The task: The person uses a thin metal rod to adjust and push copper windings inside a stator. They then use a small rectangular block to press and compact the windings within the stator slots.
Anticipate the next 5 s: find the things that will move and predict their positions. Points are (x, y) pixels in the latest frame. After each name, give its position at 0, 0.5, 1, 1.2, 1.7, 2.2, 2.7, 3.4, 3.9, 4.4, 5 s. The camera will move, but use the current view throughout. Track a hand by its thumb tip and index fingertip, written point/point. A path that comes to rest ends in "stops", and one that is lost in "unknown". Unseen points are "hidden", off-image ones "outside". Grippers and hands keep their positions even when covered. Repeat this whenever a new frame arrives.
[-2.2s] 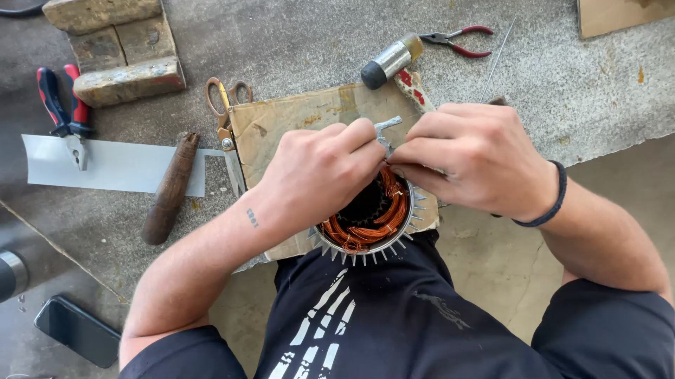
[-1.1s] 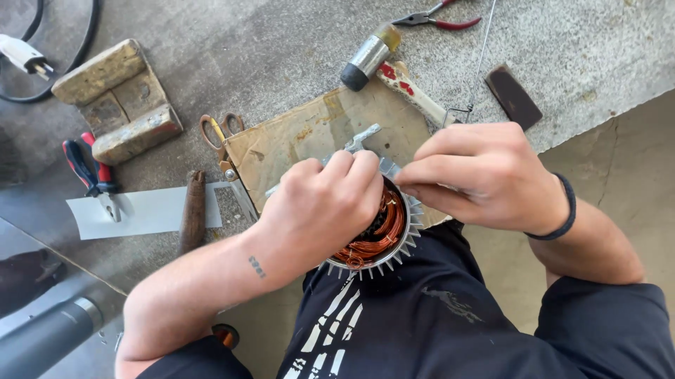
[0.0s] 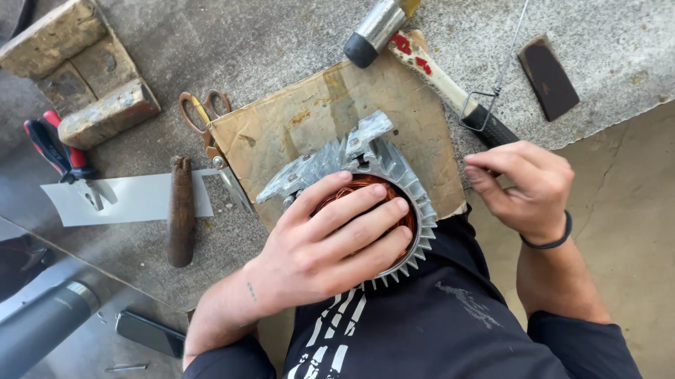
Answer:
finned motor stator with copper windings: (359, 208) (383, 200) (360, 211) (352, 214) (357, 221) (349, 247) (354, 234) (338, 226) (366, 207) (400, 187) (401, 172)
thin metal rod with loop handle: (507, 58) (507, 58) (507, 58) (507, 58) (507, 58) (507, 58) (507, 58) (485, 66) (539, 126) (543, 199) (517, 203)
left hand: (399, 241)/(409, 231) (398, 228)/(397, 203) (369, 256)/(369, 215) (277, 247)/(308, 207) (326, 282)/(342, 267) (350, 239)/(355, 207) (364, 228)/(375, 202) (366, 234)/(389, 222) (378, 234)/(394, 201) (428, 270)/(424, 188) (449, 252)/(438, 176)
right hand: (468, 164)/(469, 160) (438, 238)/(422, 203) (446, 231)/(423, 200) (454, 239)/(432, 201) (451, 223)/(448, 189) (453, 216)/(440, 185) (472, 183)/(465, 172) (497, 124)/(496, 114) (544, 81)/(540, 88) (565, 208)/(542, 194) (549, 214)/(521, 196)

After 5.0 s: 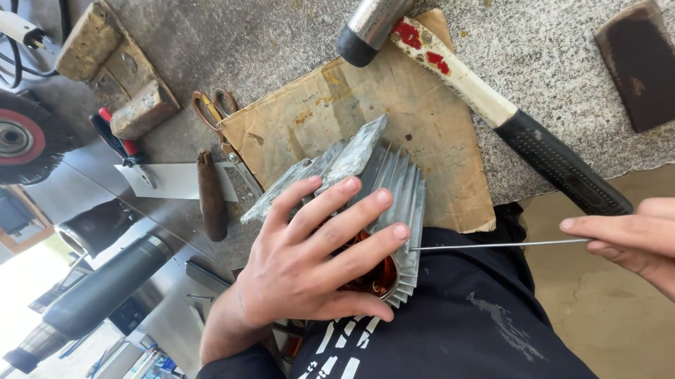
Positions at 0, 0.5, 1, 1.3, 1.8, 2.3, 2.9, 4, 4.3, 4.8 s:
finned motor stator with copper windings: (361, 219) (336, 222) (323, 224) (320, 221) (320, 232) (289, 265) (281, 286) (278, 266) (272, 266) (277, 264)
thin metal rod with loop handle: (543, 243) (584, 238) (629, 232) (551, 227) (536, 187) (537, 282) outside (413, 353) (419, 350) (427, 345)
left hand: (397, 322)/(403, 229) (402, 280)/(380, 236) (359, 290)/(378, 269) (378, 300)/(372, 269) (370, 314)/(371, 271) (311, 297)/(321, 268) (273, 258)/(292, 210) (237, 233)/(258, 177) (234, 235)/(260, 182) (242, 230)/(261, 182)

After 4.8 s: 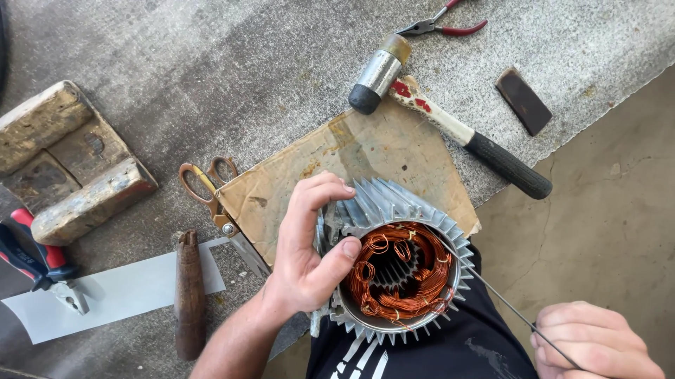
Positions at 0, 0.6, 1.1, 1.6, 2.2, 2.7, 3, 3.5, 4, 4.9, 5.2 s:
finned motor stator with copper windings: (397, 263) (393, 266) (395, 272) (401, 275) (419, 293) (433, 292) (426, 284) (431, 282) (435, 288) (432, 296) (421, 281)
thin metal rod with loop handle: (519, 315) (553, 291) (531, 294) (509, 278) (514, 272) (531, 275) (505, 271) (488, 267) (499, 267) (556, 260) (548, 250)
left hand: (351, 239)/(349, 195) (350, 242)/(349, 199) (351, 243)/(351, 200) (355, 241)/(355, 199) (392, 263)/(390, 235) (435, 265)/(425, 246) (428, 262)/(419, 241) (412, 255)/(424, 231) (453, 242)/(441, 248) (443, 261)/(447, 265) (486, 287)/(466, 294)
right hand: (536, 332)/(544, 351) (660, 367)/(620, 345) (628, 369)/(572, 330) (570, 314)/(545, 295) (583, 301)/(566, 286) (611, 318)/(576, 291) (599, 314)/(549, 284) (524, 283)/(520, 278) (546, 288)/(538, 280) (582, 267)/(584, 257) (590, 272)/(586, 254)

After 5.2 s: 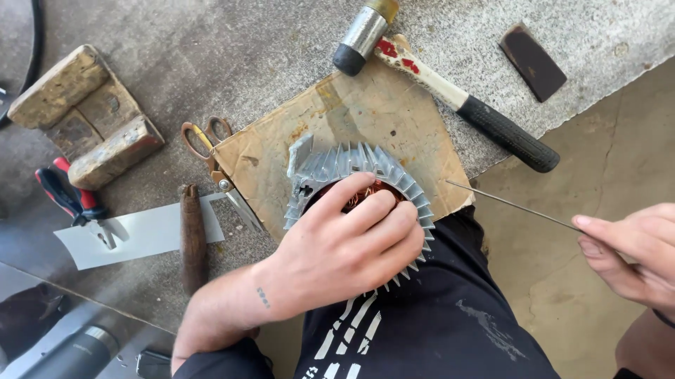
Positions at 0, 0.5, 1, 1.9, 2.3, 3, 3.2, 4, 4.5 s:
finned motor stator with copper windings: (361, 214) (384, 196) (382, 204) (354, 214) (350, 198) (350, 198) (349, 200) (347, 207) (357, 211)
thin metal rod with loop handle: (543, 216) (526, 212) (544, 226) (445, 127) (531, 241) (472, 213) (464, 215) (431, 189) (455, 200)
left hand: (418, 222)/(405, 231) (433, 216)/(415, 212) (369, 205)/(374, 184) (270, 222)/(281, 213) (267, 236)/(280, 208) (267, 232)/(279, 205) (267, 231)/(279, 205) (329, 199)/(323, 151) (337, 162)/(346, 171)
right hand: (585, 240)/(582, 221) (569, 232)/(562, 217) (581, 244)/(573, 228) (467, 187)/(459, 137) (601, 265)/(611, 298) (555, 224)/(509, 211) (541, 228)/(502, 214) (487, 198)/(471, 188) (529, 220)/(498, 202)

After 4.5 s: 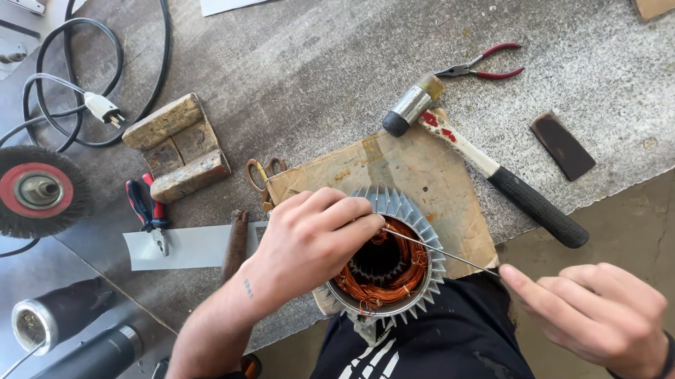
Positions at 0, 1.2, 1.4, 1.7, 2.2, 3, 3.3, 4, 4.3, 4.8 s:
finned motor stator with copper windings: (380, 259) (378, 260) (377, 261) (369, 267) (365, 266) (377, 262) (378, 261) (390, 256) (390, 250) (383, 246)
thin metal rod with loop handle: (469, 263) (430, 158) (508, 195) (535, 198) (530, 187) (491, 207) (559, 183) (548, 248) (537, 244) (531, 283)
left hand: (368, 216)/(375, 224) (334, 304)/(319, 223) (351, 286)/(338, 234) (341, 291)/(337, 238) (358, 246)/(358, 221) (381, 243)/(377, 235) (365, 227)/(367, 236) (411, 247)/(391, 245) (412, 251)/(399, 238) (388, 232)/(394, 238)
right hand: (537, 293)/(509, 271) (463, 201)/(446, 174) (555, 213)/(536, 190) (589, 210)/(575, 186) (584, 192)/(578, 168) (511, 206)/(539, 195) (596, 194)/(602, 185) (579, 257)/(570, 241) (585, 263)/(571, 240) (638, 324)/(574, 272)

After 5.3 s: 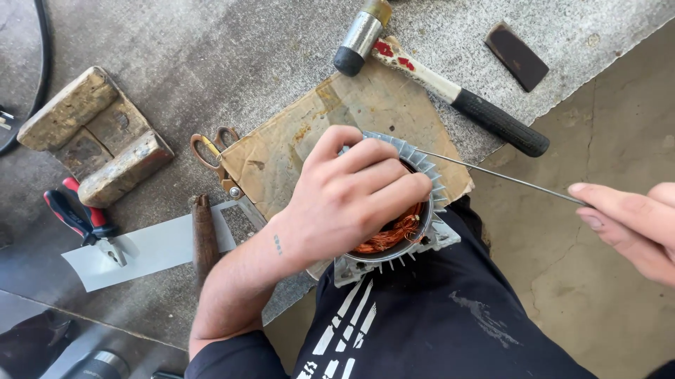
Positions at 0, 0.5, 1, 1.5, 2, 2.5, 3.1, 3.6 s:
finned motor stator with copper windings: (385, 205) (401, 205) (410, 204) (404, 204) (396, 201) (382, 204) (389, 198) (380, 189)
thin metal rod with loop handle: (508, 181) (497, 172) (481, 166) (474, 160) (466, 159) (464, 161) (452, 158) (508, 150)
left hand: (416, 170)/(415, 185) (402, 176)/(398, 177) (437, 194)/(433, 194) (421, 193)/(409, 211) (429, 184)/(426, 195) (430, 185)/(418, 203) (417, 180)/(413, 200) (415, 185)/(406, 193)

